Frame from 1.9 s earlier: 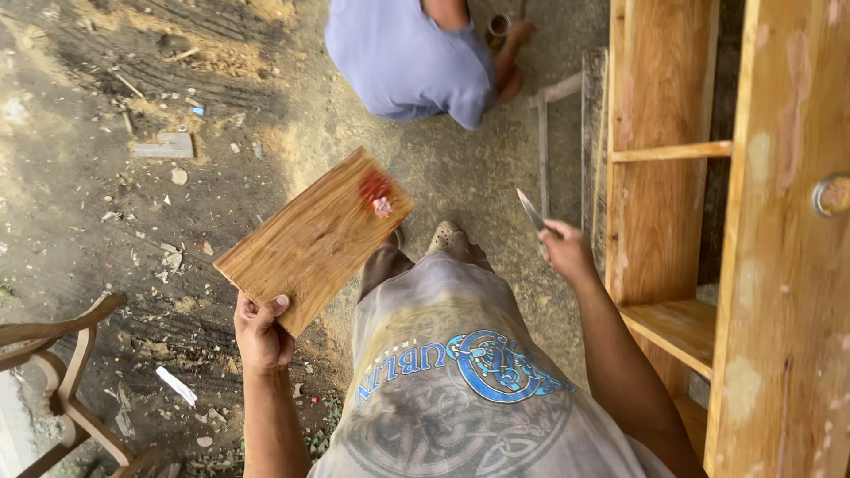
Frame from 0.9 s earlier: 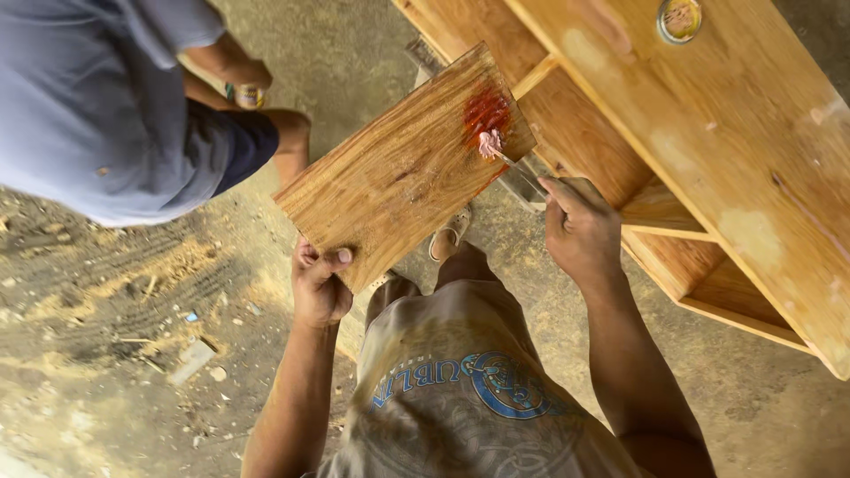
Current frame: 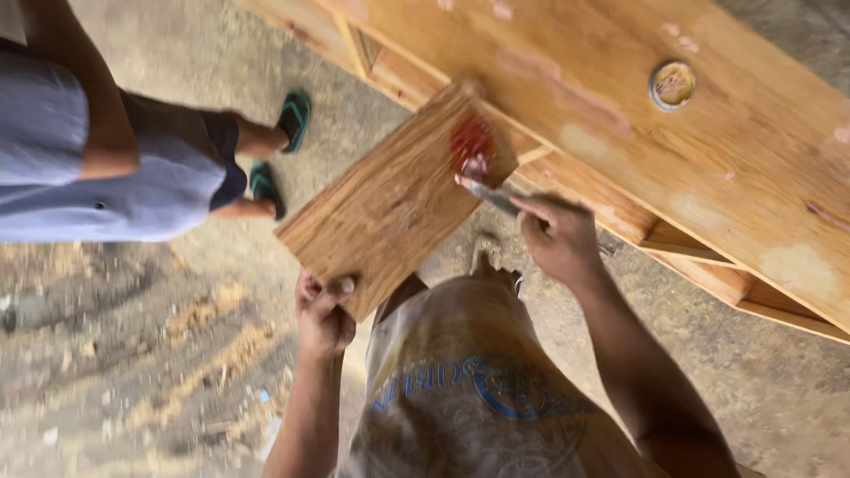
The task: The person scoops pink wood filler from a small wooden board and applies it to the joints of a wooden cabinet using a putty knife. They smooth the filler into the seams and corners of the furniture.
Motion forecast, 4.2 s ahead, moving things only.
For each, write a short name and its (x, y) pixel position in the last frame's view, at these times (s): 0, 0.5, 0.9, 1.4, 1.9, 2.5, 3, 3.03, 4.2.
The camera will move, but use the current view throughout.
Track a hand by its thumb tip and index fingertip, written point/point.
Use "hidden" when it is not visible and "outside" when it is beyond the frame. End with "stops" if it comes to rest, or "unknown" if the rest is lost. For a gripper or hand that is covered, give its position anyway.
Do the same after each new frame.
small wooden board with pink filler: (398, 199) (395, 196) (435, 171) (471, 129) (462, 129) (452, 144) (452, 144) (452, 144) (494, 153)
narrow metal putty knife: (495, 198) (544, 268) (532, 280) (448, 313) (431, 193) (416, 177) (419, 180) (418, 182) (495, 232)
left hand: (347, 286)/(331, 247) (340, 250)/(336, 221) (375, 218)/(382, 188) (436, 152)/(441, 144) (448, 148)/(458, 144) (412, 123)/(421, 110) (374, 135)/(375, 130) (367, 129)/(366, 123) (460, 200)/(475, 173)
right hand: (520, 213)/(509, 202) (531, 291)/(541, 282) (514, 303)/(522, 292) (423, 306)/(431, 300) (418, 206)/(422, 203) (422, 190)/(423, 188) (422, 195)/(425, 187) (421, 195)/(425, 187) (486, 245)/(491, 238)

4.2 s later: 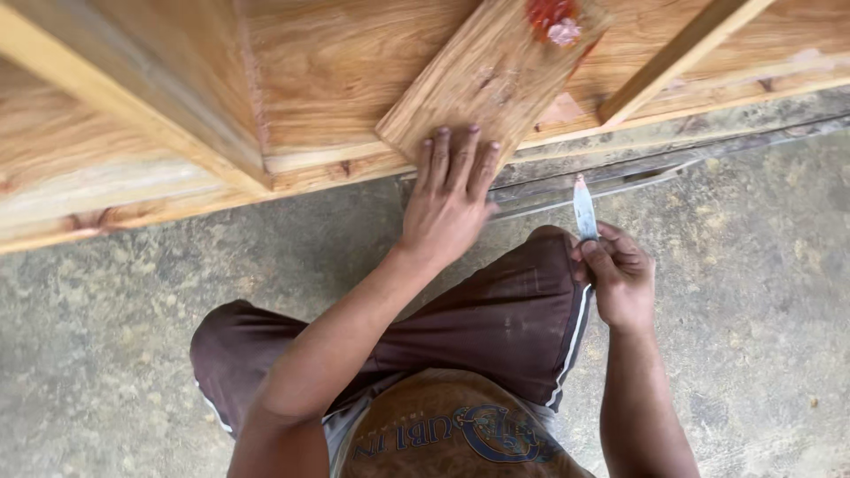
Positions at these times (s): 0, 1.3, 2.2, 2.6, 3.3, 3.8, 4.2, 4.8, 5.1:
small wooden board with pink filler: (491, 77) (488, 105) (463, 100) (428, 88) stops
narrow metal putty knife: (586, 216) (565, 166) (568, 192) (420, 212) (250, 182) (254, 181) (256, 191) stops
left hand: (498, 211)/(487, 145) (421, 196)/(444, 171) (428, 220)/(416, 192) (227, 168)/(193, 129) (260, 177)/(185, 118) (229, 161)/(188, 121) stops
right hand: (592, 245)/(587, 230) (573, 196)/(570, 183) (580, 223)/(568, 218) (441, 244)/(426, 222) (312, 217)/(252, 190) (317, 223)/(259, 190) (320, 229)/(263, 198) (306, 238)/(267, 204) (296, 233)/(254, 197)

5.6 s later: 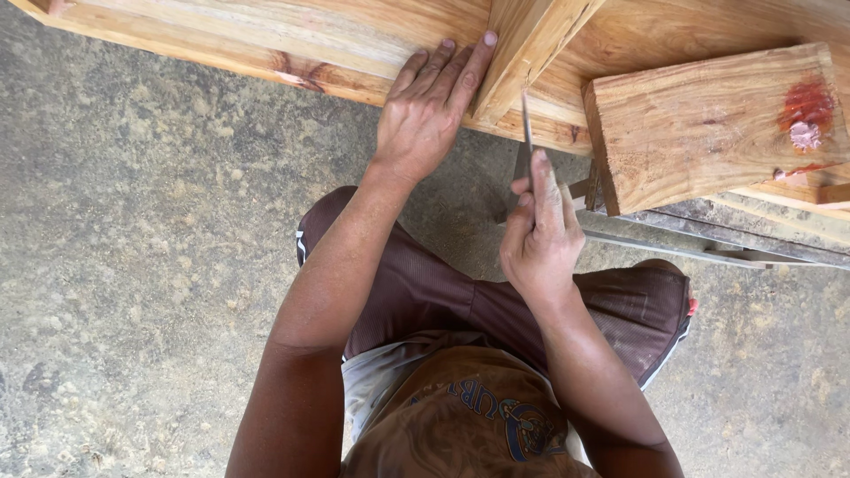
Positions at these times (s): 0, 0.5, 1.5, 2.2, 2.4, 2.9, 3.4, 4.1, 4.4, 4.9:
narrow metal putty knife: (529, 137) (531, 127) (527, 136) (546, 124) (547, 121) (547, 129) (553, 125) (530, 141) (544, 149) (531, 242)
left hand: (456, 82)/(483, 35) (457, 84)/(484, 34) (449, 81)/(483, 28) (452, 83)/(483, 33) (455, 80)/(482, 30) (453, 76)/(483, 31) (449, 77)/(478, 30) (455, 79)/(480, 30) (447, 79)/(482, 27) (505, 115)/(491, 62)
right hand: (530, 195)/(540, 147) (530, 190)/(543, 145) (531, 206)/(549, 144) (561, 178)/(559, 130) (573, 179)/(561, 129) (584, 182)/(568, 133) (584, 177)/(566, 134) (579, 169)/(555, 143) (582, 189)/(566, 146) (548, 275)/(543, 245)

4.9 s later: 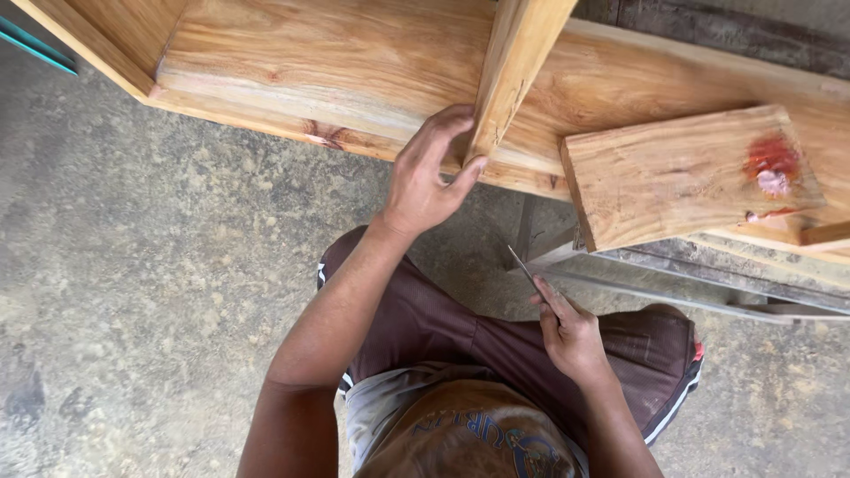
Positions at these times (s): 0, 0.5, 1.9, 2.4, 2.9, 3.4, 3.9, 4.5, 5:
left hand: (486, 156)/(468, 115) (501, 144)/(496, 136) (502, 134)/(493, 125) (491, 128)/(494, 126) (499, 132)/(501, 116) (504, 132)/(506, 123) (497, 134)/(501, 130) (460, 165)/(463, 163) (310, 357)/(308, 357)

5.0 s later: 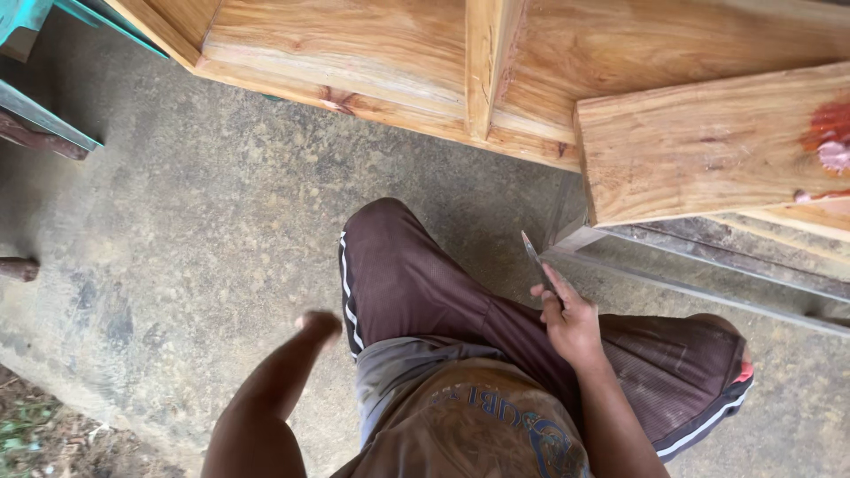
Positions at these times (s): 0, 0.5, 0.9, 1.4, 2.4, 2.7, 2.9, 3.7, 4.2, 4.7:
narrow metal putty knife: (538, 263) (524, 193) (513, 130) (510, 133) (507, 126) (503, 128) (507, 129) (515, 125) (505, 145) (502, 126)
left hand: (336, 329)/(336, 329) (339, 202)/(356, 182) (421, 109)/(440, 70) (431, 110)/(440, 75) (434, 106)/(440, 75) (435, 106)/(441, 76) (437, 108)/(441, 77) (433, 107)/(438, 77) stops
right hand: (547, 296)/(544, 263) (541, 226)/(531, 179) (536, 182)/(519, 130) (539, 198)/(520, 142) (535, 176)/(512, 119) (534, 187)/(511, 127) (539, 184)/(517, 127) (548, 177)/(521, 130) (557, 159)/(510, 125) (531, 182)/(514, 127)

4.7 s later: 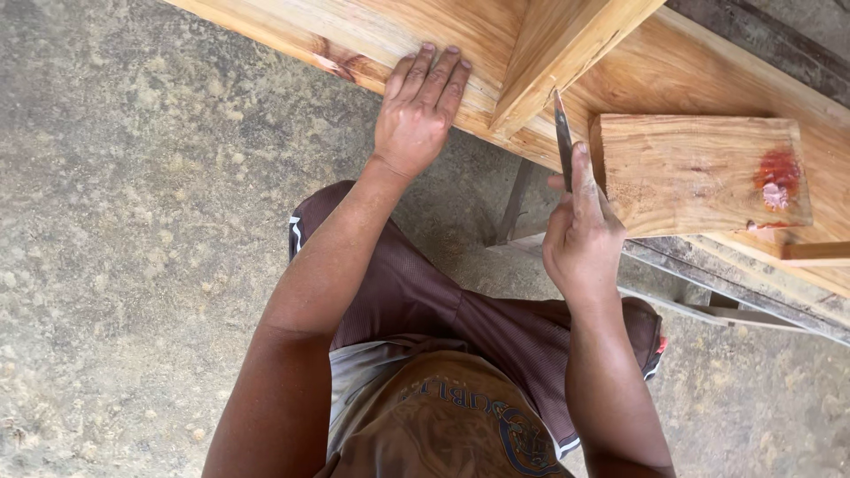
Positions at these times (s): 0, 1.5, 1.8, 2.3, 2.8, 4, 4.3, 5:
narrow metal putty knife: (564, 141) (590, 126) (589, 124) (575, 128) (565, 167) (565, 154) (726, 221) (791, 277)
left hand: (446, 90)/(465, 58) (455, 95)/(468, 63) (456, 94)/(470, 62) (454, 97)/(472, 65) (456, 98)/(474, 62) (455, 98)/(475, 69) (437, 107)/(462, 73) (438, 108)/(473, 73)
right hand: (575, 203)/(590, 148) (589, 201)/(615, 133) (584, 198)/(615, 132) (560, 211)/(598, 141) (575, 214)/(599, 150) (568, 213)/(593, 154) (724, 287)/(735, 248) (818, 306)/(813, 285)

